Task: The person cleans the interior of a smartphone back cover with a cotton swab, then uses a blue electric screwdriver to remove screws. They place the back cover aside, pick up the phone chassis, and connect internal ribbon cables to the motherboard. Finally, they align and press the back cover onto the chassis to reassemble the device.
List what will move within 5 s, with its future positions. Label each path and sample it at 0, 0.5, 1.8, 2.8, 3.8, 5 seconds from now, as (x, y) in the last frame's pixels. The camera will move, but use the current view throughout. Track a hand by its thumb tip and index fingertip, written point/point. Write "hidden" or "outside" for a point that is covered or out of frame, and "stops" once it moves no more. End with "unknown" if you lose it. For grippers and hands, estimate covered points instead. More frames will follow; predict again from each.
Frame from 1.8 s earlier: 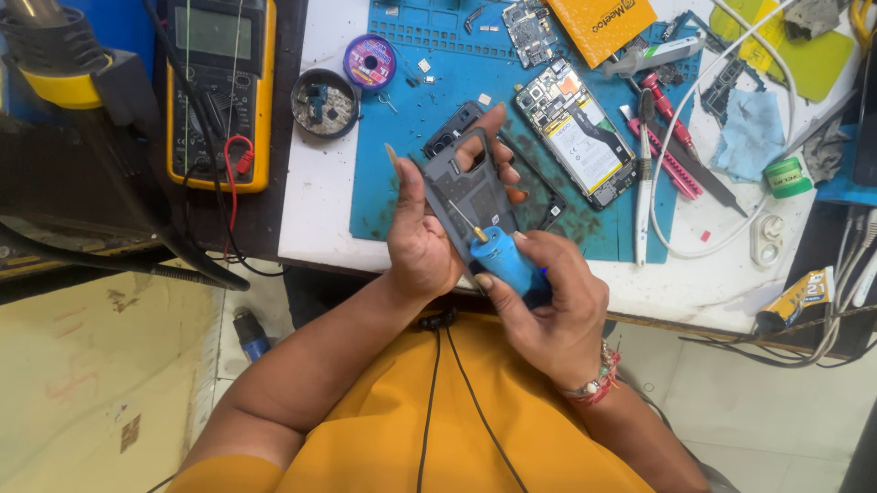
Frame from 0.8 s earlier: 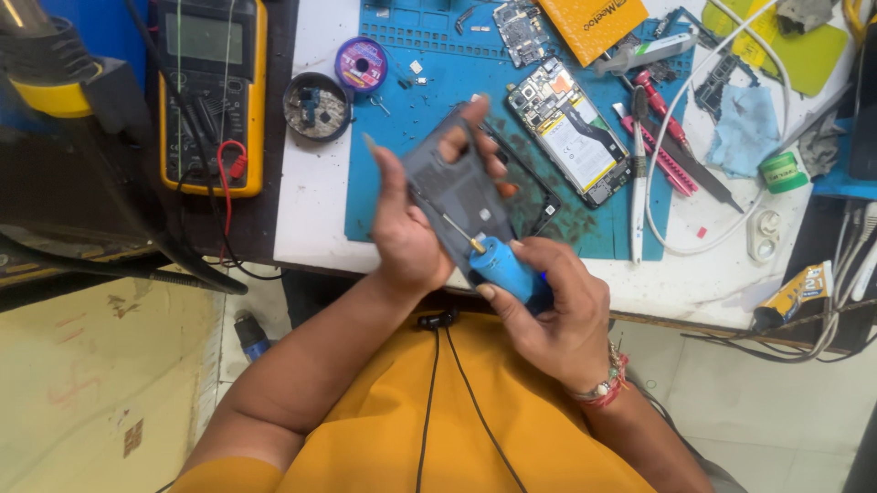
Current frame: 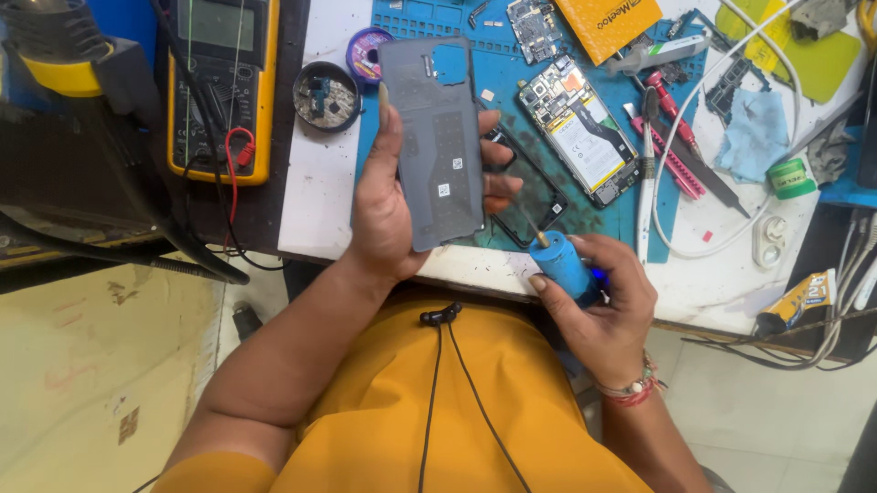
grey phone back cover: (434, 141) (428, 140) (430, 142) (436, 132) (419, 140) (464, 163)
blue electric screwdriver: (565, 268) (555, 282) (555, 281) (532, 297) (537, 295) (541, 287)
left hand: (376, 114)/(483, 114) (377, 112)/(469, 117) (380, 108)/(480, 125) (377, 101)/(478, 99) (358, 113)/(472, 113) (424, 114)/(518, 155)
right hand: (539, 278)/(576, 245) (537, 290)/(564, 262) (537, 288)/(568, 259) (521, 308)/(544, 280) (515, 304)/(548, 275) (531, 304)/(548, 275)

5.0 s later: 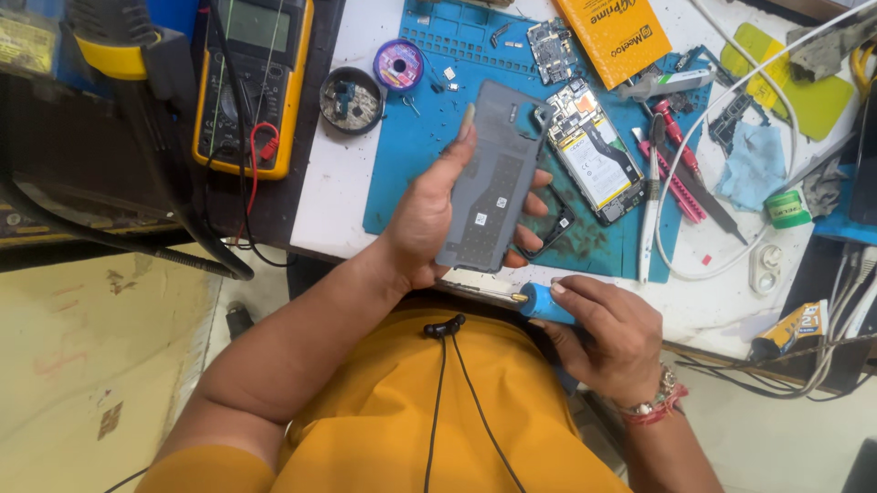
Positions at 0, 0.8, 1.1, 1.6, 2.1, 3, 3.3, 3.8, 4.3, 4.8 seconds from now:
grey phone back cover: (491, 178) (527, 256) (528, 256) (528, 259) (537, 250) (544, 214) (513, 181) (495, 167) (490, 168) (484, 165)
blue electric screwdriver: (552, 304) (572, 290) (575, 291) (570, 301) (559, 340) (585, 295) (597, 283) (608, 278) (602, 288) (348, 356)
left hand: (459, 129)/(541, 175) (532, 193)/(556, 264) (540, 204)/(558, 267) (549, 213)/(570, 277) (558, 202)/(566, 270) (547, 213)/(562, 231) (513, 178)/(542, 195) (497, 162)/(527, 171) (491, 162)/(520, 173) (480, 148)/(509, 144)
right hand: (541, 320)/(560, 292) (590, 298)/(571, 279) (592, 302)/(577, 279) (574, 308)/(579, 288) (573, 331)/(565, 320) (596, 304)/(596, 284) (592, 289)/(613, 272) (593, 281)/(623, 264) (601, 298)/(620, 280) (391, 388)/(350, 339)

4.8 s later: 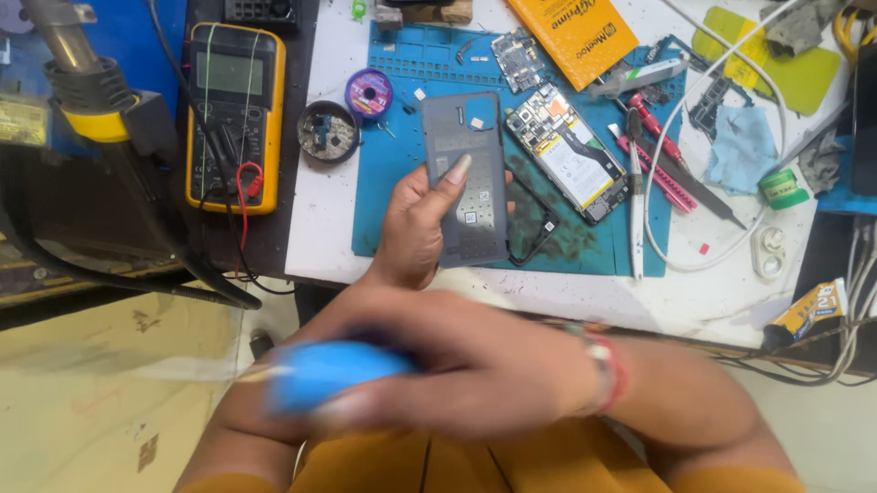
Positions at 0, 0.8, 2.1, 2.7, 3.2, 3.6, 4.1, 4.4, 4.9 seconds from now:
grey phone back cover: (466, 179) (441, 173) (491, 247) (488, 244) (488, 243) (489, 241) (489, 240) (490, 230) (525, 197)
blue electric screwdriver: (336, 378) (459, 339) (542, 304) (527, 301) (527, 303) (528, 304) (527, 303) (528, 313) (557, 276)
left hand: (460, 163)/(490, 156) (416, 169)/(444, 148) (437, 190)/(527, 177) (435, 190)/(525, 173) (434, 190)/(521, 170) (435, 188)/(522, 171) (435, 186)/(522, 173) (427, 178)/(523, 159) (538, 237)/(501, 148)
right hand: (376, 407)/(339, 361) (434, 383)/(428, 303) (510, 320)/(545, 276) (506, 311)/(539, 278) (505, 314)/(537, 282) (505, 316)/(536, 283) (503, 314)/(532, 283) (508, 329)/(532, 291) (557, 318)/(579, 249)

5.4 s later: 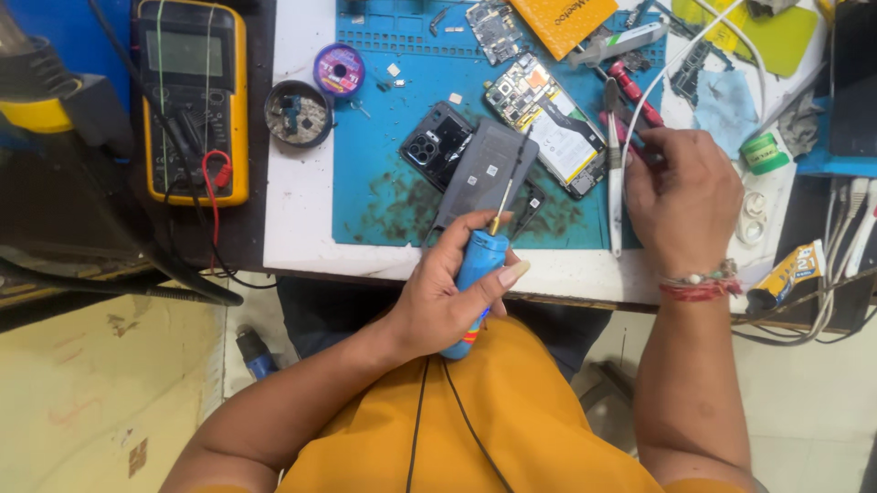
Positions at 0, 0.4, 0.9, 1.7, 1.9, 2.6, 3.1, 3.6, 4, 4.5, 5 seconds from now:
blue electric screwdriver: (476, 281) (482, 284) (485, 284) (498, 287) (503, 286) (501, 281) (499, 280) (497, 284) (501, 278) (502, 284) (495, 282)
pink utility knife: (634, 141) (644, 171) (708, 166) (655, 160) (589, 210) (550, 244) (544, 245) (596, 207) (660, 147) (598, 195) (670, 109)
left hand: (510, 277)/(506, 218) (517, 281)/(514, 229) (521, 283)/(517, 230) (528, 293)/(518, 246) (525, 288)/(514, 241) (520, 286)/(513, 243) (514, 282)/(507, 241) (510, 289)/(505, 246) (514, 285)/(508, 244) stops
right hand: (638, 163)/(646, 152) (645, 201)/(658, 184) (691, 190)/(675, 185) (652, 176)/(645, 173) (617, 237)/(614, 237) (574, 247)/(582, 244) (579, 254)/(587, 244) (612, 210)/(621, 204) (667, 163)/(667, 186) (632, 217)/(631, 217) (660, 179)/(677, 148)

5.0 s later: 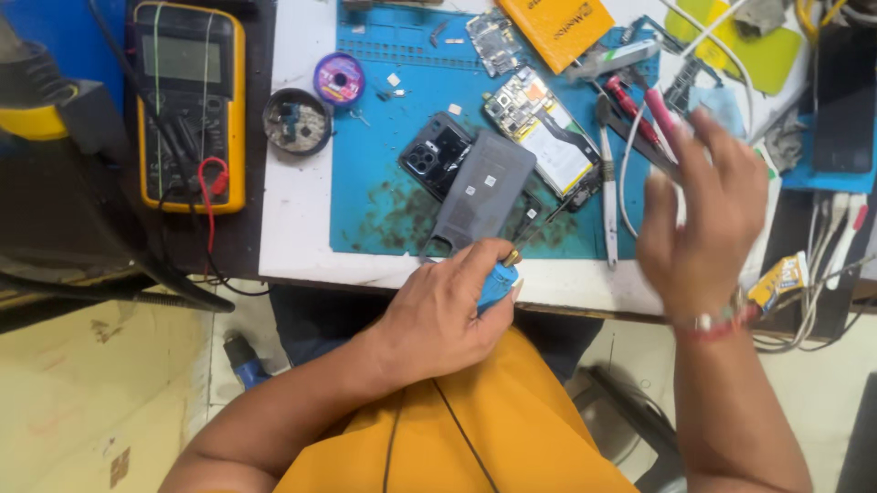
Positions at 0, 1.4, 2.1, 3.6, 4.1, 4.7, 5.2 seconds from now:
grey phone back cover: (480, 199) (480, 199) (480, 199) (400, 153) (392, 152) (393, 152) (382, 148)
blue electric screwdriver: (495, 288) (478, 415) (432, 242) (503, 308) (504, 304) (501, 307) (499, 310)
pink utility knife: (663, 119) (649, 133) stops
left hand: (515, 291)/(511, 253) (477, 441)/(488, 406) (445, 233)/(432, 166) (282, 167)/(435, 127) (272, 177)/(422, 124) (275, 183)/(418, 123) (263, 178)/(406, 119)
right hand: (652, 186)/(668, 157) (604, 451)/(620, 461) (557, 340)/(564, 303) (482, 317)/(511, 289) (478, 318)/(519, 283) (481, 319)/(512, 285) (480, 321)/(510, 287)

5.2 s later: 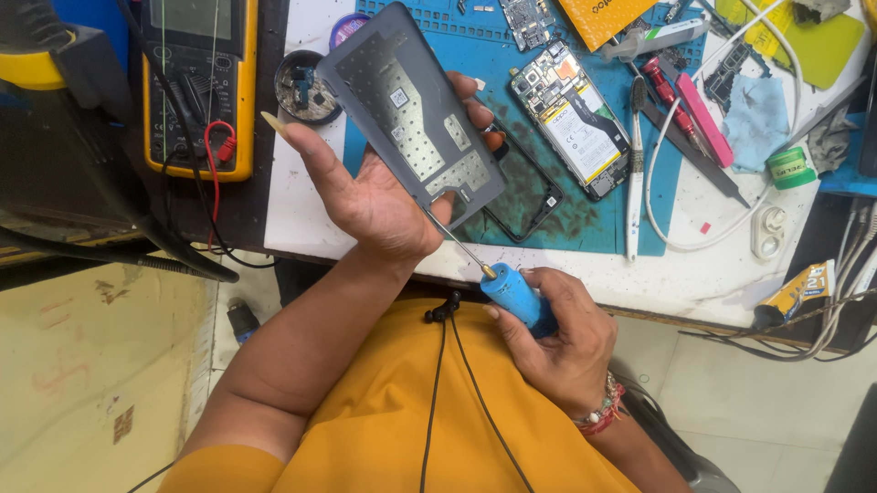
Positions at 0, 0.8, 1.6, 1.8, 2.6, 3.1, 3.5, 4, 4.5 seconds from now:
grey phone back cover: (411, 116) (386, 108) (414, 123) (407, 118) (402, 117) (421, 129) (466, 157) stops
blue electric screwdriver: (517, 299) (515, 302) (516, 289) (526, 286) (517, 289) (526, 288) (509, 254) (506, 259) (503, 262)
left hand: (277, 141)/(439, 85) (248, 137)/(407, 66) (282, 153)/(440, 89) (277, 147)/(430, 80) (276, 145)/(424, 83) (302, 130)/(440, 71) (383, 137)/(503, 101) stops
right hand: (496, 308)/(531, 276) (494, 311)/(528, 279) (493, 299)/(532, 266) (501, 293)/(540, 266) (493, 297)/(532, 269) (499, 295)/(539, 263) (485, 261)/(526, 227) (477, 271)/(520, 234) (479, 274)/(516, 235)

